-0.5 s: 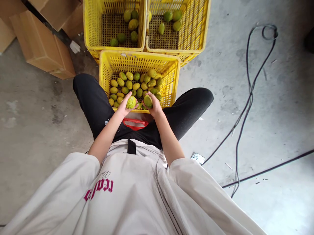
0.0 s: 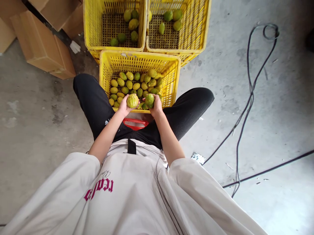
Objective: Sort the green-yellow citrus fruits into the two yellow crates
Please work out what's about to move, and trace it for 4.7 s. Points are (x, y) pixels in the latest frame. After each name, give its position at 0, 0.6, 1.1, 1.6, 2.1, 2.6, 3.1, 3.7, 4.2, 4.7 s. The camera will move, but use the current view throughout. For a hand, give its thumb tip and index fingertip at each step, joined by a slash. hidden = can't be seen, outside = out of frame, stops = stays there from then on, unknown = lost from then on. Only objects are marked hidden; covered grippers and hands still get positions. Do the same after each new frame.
left hand: (128, 94)/(135, 93) (135, 95)/(133, 97) (132, 91)/(136, 94) (134, 94)/(135, 97) (128, 92)/(134, 95) (130, 94)/(132, 96) stops

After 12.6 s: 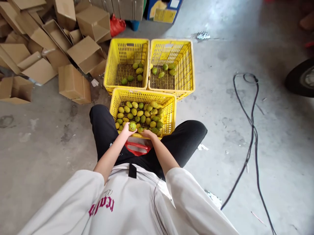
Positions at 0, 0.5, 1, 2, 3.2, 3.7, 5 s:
yellow-green citrus fruit: (132, 127) (136, 69) (125, 64) stops
left hand: (130, 121)/(131, 121) (132, 85)/(132, 84) (146, 131)/(141, 131) (145, 137)/(143, 139) stops
right hand: (141, 133)/(140, 134) (141, 133)/(140, 135) (156, 122)/(160, 120) (152, 111)/(156, 109) (141, 128)/(140, 125) (136, 125)/(135, 122) (136, 125)/(138, 121)

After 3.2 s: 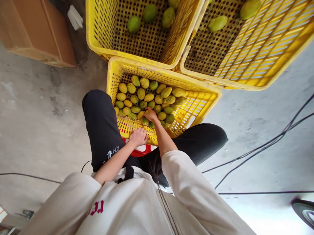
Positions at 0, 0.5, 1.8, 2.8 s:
right hand: (145, 114)/(145, 109) (139, 111)/(139, 104) (140, 109)/(143, 103) (128, 117)/(126, 108)

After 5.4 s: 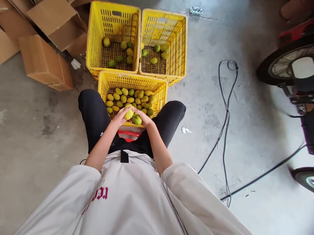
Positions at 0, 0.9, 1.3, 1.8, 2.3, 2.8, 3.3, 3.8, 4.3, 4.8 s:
yellow citrus fruit: (129, 114) (120, 111) (121, 112) (121, 113) (125, 116) (114, 107) (121, 80) (130, 63) (131, 55) (135, 56)
green citrus fruit with yellow patch: (137, 119) (142, 112) (140, 109) (140, 107) (140, 107) (143, 100) (150, 83) (159, 65) (150, 53) (154, 54)
left hand: (131, 104)/(133, 106) (117, 105)/(119, 103) (117, 104)/(121, 105) (122, 106)/(122, 104) (123, 111)/(123, 109) (112, 100)/(117, 97) (124, 73)/(126, 73) (127, 53)/(135, 55) (130, 40)/(137, 45) (134, 46)/(141, 48)
right hand: (132, 105)/(128, 112) (140, 107)/(139, 106) (144, 103)/(137, 103) (143, 102)/(141, 100) (140, 103)/(140, 102) (146, 96)/(141, 97) (149, 75)/(147, 77) (158, 54)/(154, 58) (155, 44)/(149, 43) (155, 48)/(150, 47)

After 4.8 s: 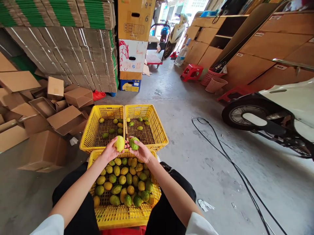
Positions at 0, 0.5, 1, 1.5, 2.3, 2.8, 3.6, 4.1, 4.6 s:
yellow citrus fruit: (120, 144) (120, 144) (117, 151) (120, 153) (119, 151) (120, 149) (118, 147) (119, 150) (120, 147)
green citrus fruit with yellow patch: (134, 144) (137, 147) (134, 152) (137, 153) (138, 151) (135, 149) (133, 147) (135, 148) (136, 144)
left hand: (118, 138)/(124, 138) (116, 140)/(124, 137) (118, 144)/(121, 143) (121, 147)/(123, 147) (121, 144)/(125, 145) (117, 144)/(124, 142) (115, 142)/(121, 141) (119, 145)/(122, 144) (118, 142)/(122, 139)
right hand: (133, 141)/(130, 138) (136, 143)/(134, 141) (137, 148)/(131, 145) (136, 148)/(133, 147) (137, 148)/(135, 145) (139, 146)/(134, 144) (137, 143)/(132, 142) (136, 142)/(133, 141) (138, 139)/(134, 138)

